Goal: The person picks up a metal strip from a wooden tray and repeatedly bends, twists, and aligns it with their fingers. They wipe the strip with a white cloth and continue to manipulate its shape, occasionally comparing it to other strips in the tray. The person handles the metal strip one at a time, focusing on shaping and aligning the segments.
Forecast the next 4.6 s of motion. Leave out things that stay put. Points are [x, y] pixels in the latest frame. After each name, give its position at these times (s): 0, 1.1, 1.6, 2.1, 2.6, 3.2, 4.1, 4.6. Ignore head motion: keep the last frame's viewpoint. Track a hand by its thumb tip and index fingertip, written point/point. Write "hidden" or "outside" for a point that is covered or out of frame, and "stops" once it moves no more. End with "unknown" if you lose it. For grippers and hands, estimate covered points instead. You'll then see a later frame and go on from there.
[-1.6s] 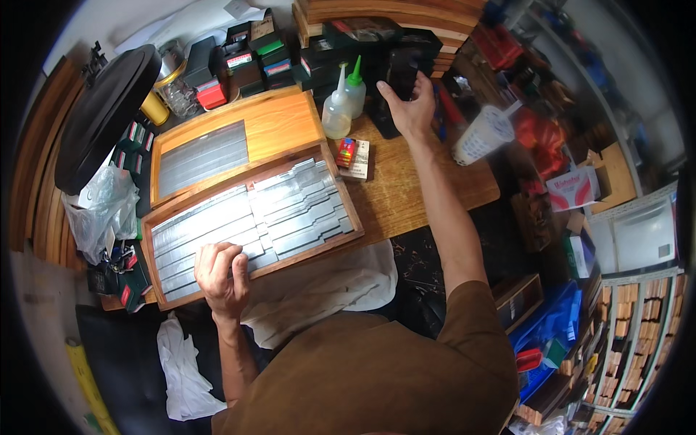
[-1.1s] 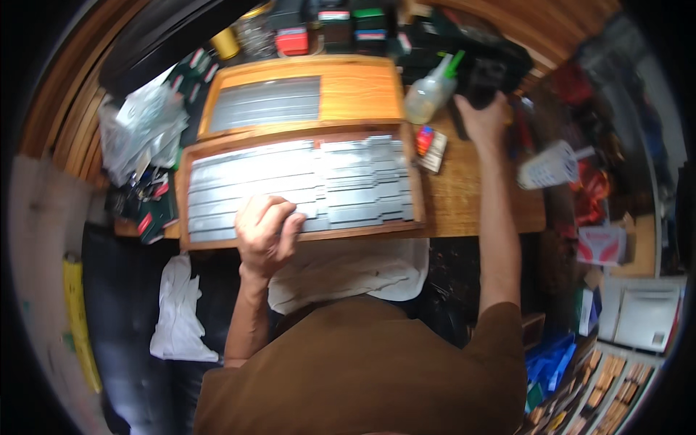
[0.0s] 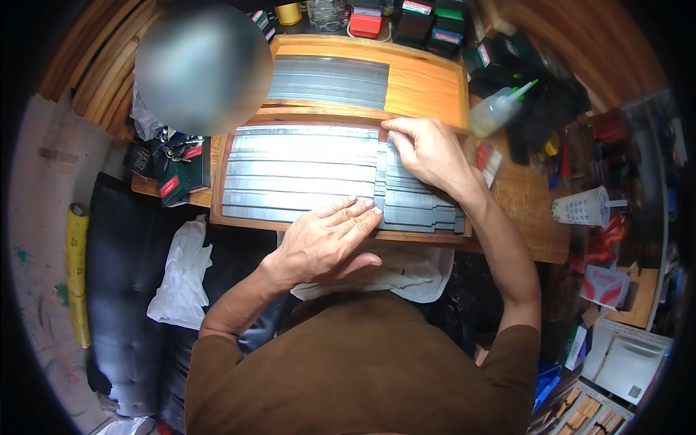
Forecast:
segmented metal strip (bunch of needles): hidden [388, 189] [369, 152] [367, 161] [365, 169] [356, 166] [381, 286] [378, 277]
left hand: [376, 259]/[377, 212] [380, 155]/[366, 113] [352, 140]/[345, 122] [369, 255]/[369, 215] [351, 188]/[340, 160] [366, 150]/[365, 140] [387, 273]/[386, 265] [388, 265]/[386, 262]
right hand: [397, 133]/[390, 126] [360, 129]/[364, 127] [384, 165]/[381, 152] [425, 167]/[423, 163] [413, 160]/[408, 156] [430, 179]/[425, 168] [390, 301]/[395, 292] [369, 326]/[368, 316]

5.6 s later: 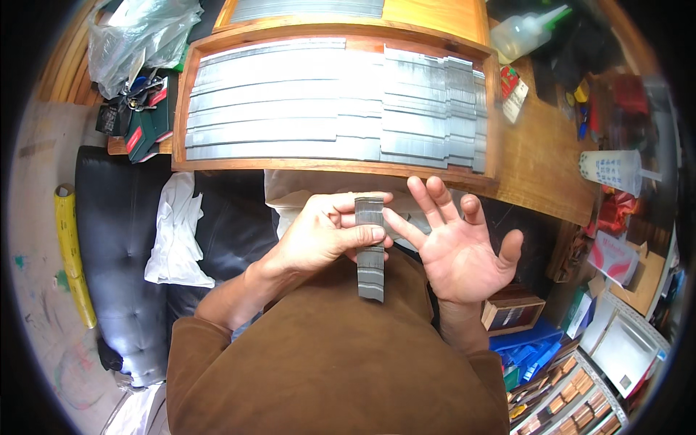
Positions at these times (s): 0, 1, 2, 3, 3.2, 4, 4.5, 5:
segmented metal strip (bunch of needles): [371, 248] [376, 251] [383, 255] [234, 201] [235, 199] [289, 217] [378, 218] [378, 216]
dark wooden tray full of metal strips: [337, 103] [337, 103] [337, 103] [340, 101] [339, 102] [347, 91] stops
left hand: [383, 231]/[389, 203] [389, 235]/[396, 211] [394, 236]/[403, 215] [229, 190]/[229, 176] [230, 188]/[229, 176] [286, 199]/[289, 181] [389, 203]/[391, 197] [386, 206]/[389, 206]
right hand: [524, 241]/[474, 204] [524, 237]/[478, 204] [516, 231]/[468, 201] [486, 143]/[491, 158] [490, 148]/[491, 160] [484, 185]/[498, 186] [363, 274]/[362, 259] [361, 267]/[359, 257]

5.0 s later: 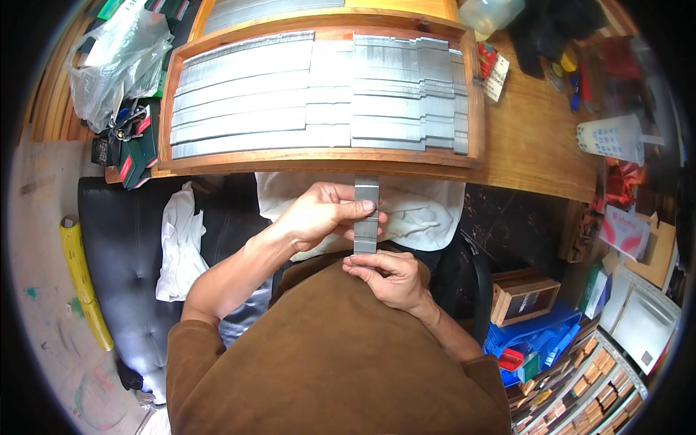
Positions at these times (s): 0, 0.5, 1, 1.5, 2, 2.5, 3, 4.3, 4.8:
segmented metal strip (bunch of needles): [367, 215] [368, 227] [372, 251] [363, 226] [349, 222] [368, 233] [381, 253] [374, 255] [370, 258]
white wiping cloth: [383, 212] [383, 212] [383, 212] [383, 212] [373, 214] [380, 211] [362, 208] [349, 209] [353, 211]
left hand: [372, 204]/[377, 204] [379, 213]/[383, 208] [382, 229]/[390, 226] [369, 206]/[373, 205] [353, 202]/[356, 203] [374, 215]/[378, 214] [392, 239]/[397, 235] [384, 258]/[389, 242] [383, 250]/[389, 230]
right hand: [355, 268]/[352, 259] [367, 290]/[366, 278] [376, 208]/[367, 205] [439, 201]/[457, 185] [437, 231]/[440, 225] [466, 197]/[460, 193] [386, 233]/[386, 209] [387, 208]/[384, 205] [379, 233]/[376, 221]

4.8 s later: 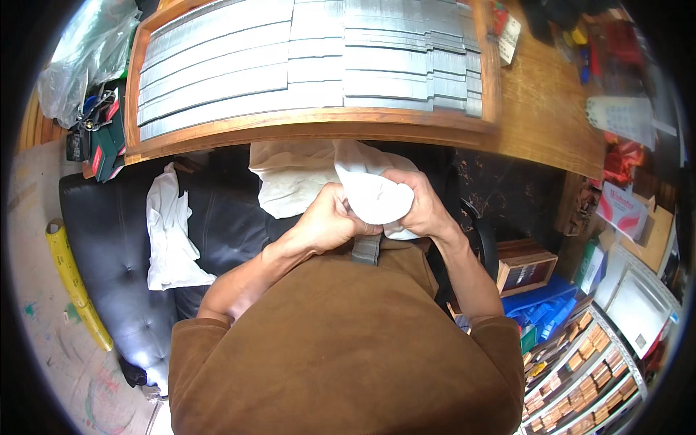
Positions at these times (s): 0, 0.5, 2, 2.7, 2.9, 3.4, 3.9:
segmented metal strip (bunch of needles): [368, 234] [343, 186] [334, 174] [370, 196] [365, 190] [369, 189] [362, 200]
white wiping cloth: [348, 183] [379, 177] [388, 173] [395, 181] stops
left hand: [382, 224]/[388, 201] [348, 166]/[352, 160] [317, 144]/[331, 148] [384, 176]/[388, 177] [366, 159]/[376, 167] [378, 172]/[380, 171] [375, 175]/[377, 177]
right hand: [377, 205]/[373, 192] [416, 164]/[391, 171] [457, 184]/[457, 175] [359, 264]/[354, 249] [350, 252]/[344, 237] [357, 249]/[351, 236] [378, 170]/[369, 164]

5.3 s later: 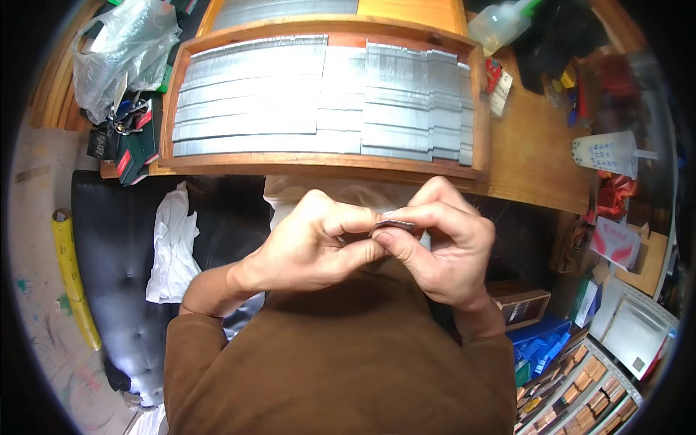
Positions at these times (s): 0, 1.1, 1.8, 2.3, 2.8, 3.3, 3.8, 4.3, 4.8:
segmented metal strip (bunch of needles): [391, 226] [366, 243] [354, 237] [333, 255] [328, 231] stops
left hand: [381, 240]/[399, 229] [358, 232]/[379, 217] [364, 237]/[365, 233] [340, 241]/[348, 240] [335, 239]/[341, 224] stops
right hand: [379, 230]/[382, 212] [370, 232]/[365, 213] [358, 201]/[360, 209] [334, 227]/[332, 224] [333, 231]/[330, 222] [329, 233]/[325, 224] [329, 236]/[326, 225] [329, 237]/[329, 226] [330, 235]/[333, 226]

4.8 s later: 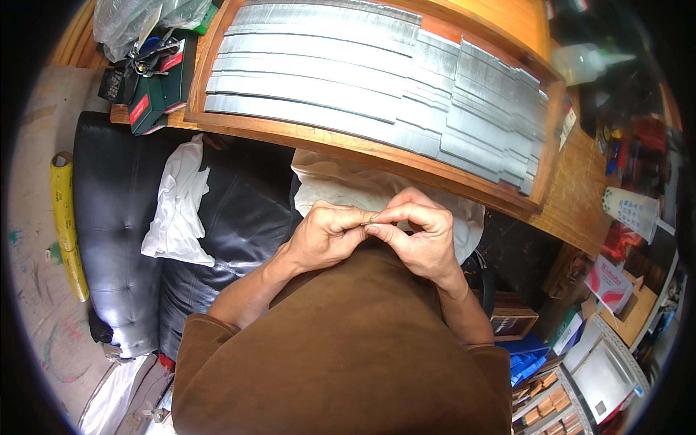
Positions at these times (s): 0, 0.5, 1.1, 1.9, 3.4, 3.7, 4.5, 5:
segmented metal strip (bunch of needles): [372, 224] [373, 224] [373, 223] [373, 223] [391, 220] [387, 219] [387, 220] [390, 232]
left hand: [370, 229]/[382, 217] [372, 229]/[384, 216] [374, 229]/[385, 215] [376, 231]/[386, 215] [394, 230]/[400, 215] stops
right hand: [372, 228]/[377, 219] [375, 226]/[379, 219] [376, 226]/[382, 218] [379, 224]/[380, 217] [395, 217]/[398, 212] [394, 217]/[397, 213] [392, 220]/[394, 215] [398, 214]/[397, 208]

